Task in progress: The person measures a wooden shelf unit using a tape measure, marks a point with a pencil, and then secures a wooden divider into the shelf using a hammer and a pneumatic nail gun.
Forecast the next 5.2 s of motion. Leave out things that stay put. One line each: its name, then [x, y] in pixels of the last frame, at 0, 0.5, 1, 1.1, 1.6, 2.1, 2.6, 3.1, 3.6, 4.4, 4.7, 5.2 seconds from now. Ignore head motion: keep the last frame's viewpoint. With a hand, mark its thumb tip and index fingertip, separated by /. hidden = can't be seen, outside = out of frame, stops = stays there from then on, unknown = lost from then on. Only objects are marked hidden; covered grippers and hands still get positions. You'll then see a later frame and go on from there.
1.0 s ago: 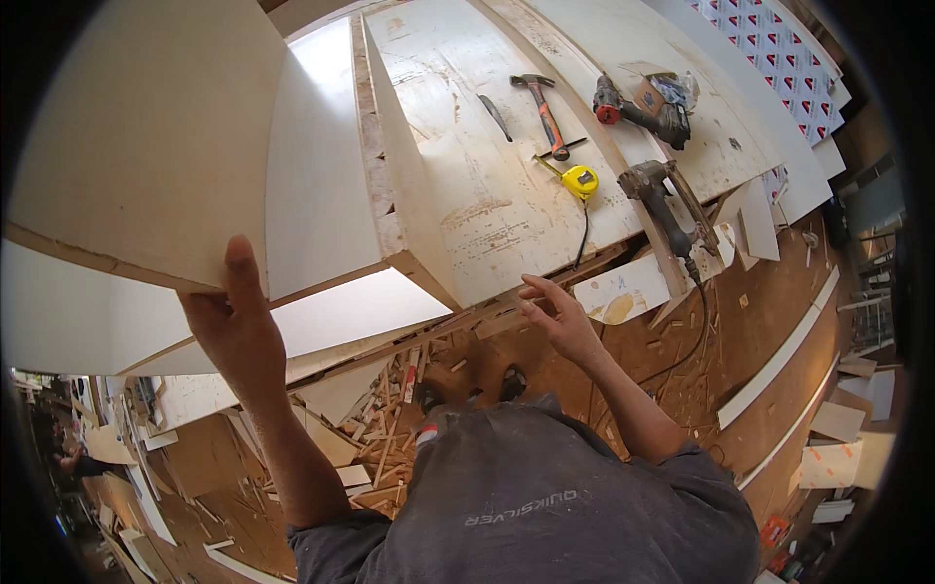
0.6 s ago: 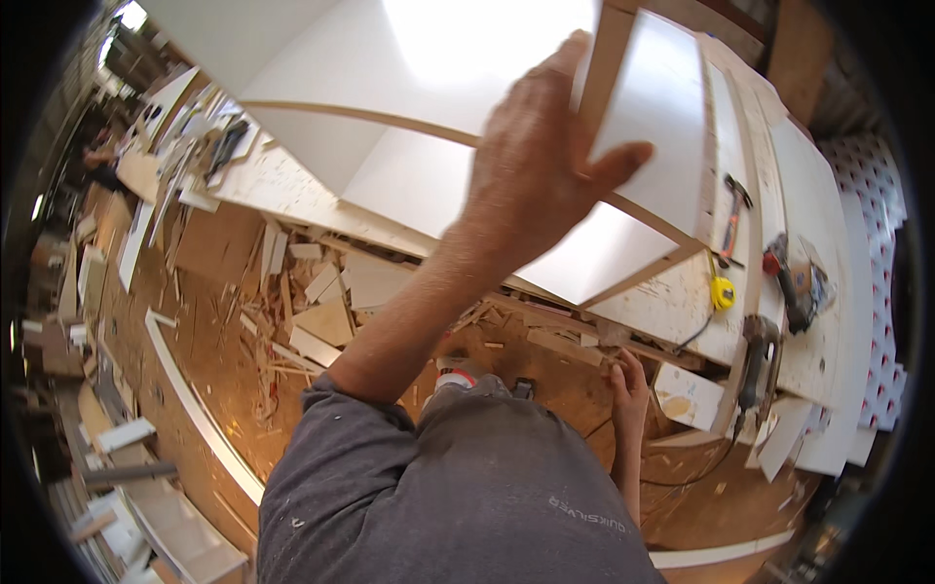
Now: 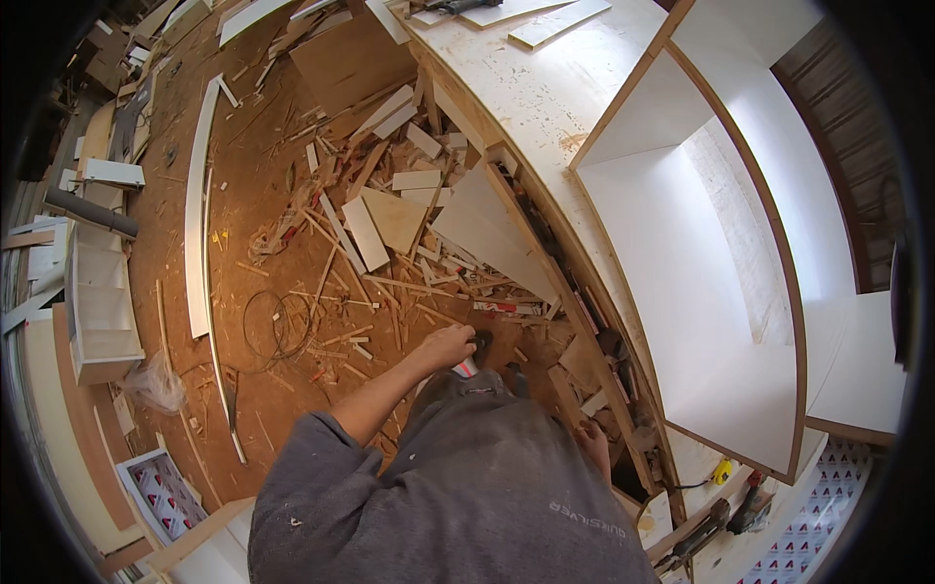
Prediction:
short rectangular white laminated board: hidden hidden hidden hidden hidden hidden [151, 572] [151, 572] hidden hidden outside outside
left hand: [474, 349]/[472, 334] [393, 397]/[390, 398] [355, 410]/[358, 412] [343, 406]/[345, 408] [284, 438]/[287, 436] [376, 451]/[375, 451] [338, 520]/[341, 519] [354, 543]/[354, 539] [279, 557]/[285, 553] [304, 495]/[307, 490] [337, 507]/[346, 497] outside
right hand: [579, 428]/[581, 423] [574, 415]/[573, 410] [536, 383]/[537, 381] [516, 367]/[516, 367] [329, 243]/[330, 241] [316, 316]/[321, 315] [204, 429]/[208, 426] [164, 536]/[170, 533] [168, 560]/[165, 563] outside outside outside

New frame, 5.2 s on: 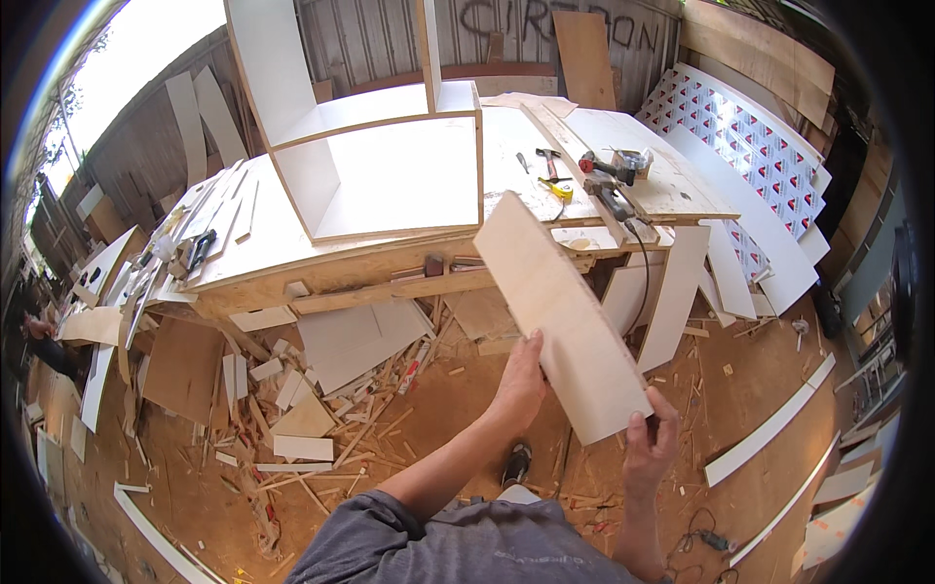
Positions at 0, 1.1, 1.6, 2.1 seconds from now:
short rectangular white laminated board: [562, 317] [477, 102] [461, 106] [455, 105]
left hand: [536, 333]/[551, 330] [454, 80]/[428, 78] [447, 82]/[433, 85] [439, 80]/[431, 96]
right hand: [635, 420]/[651, 393] [485, 95]/[495, 102] [467, 88]/[484, 95] [471, 98]/[477, 96]

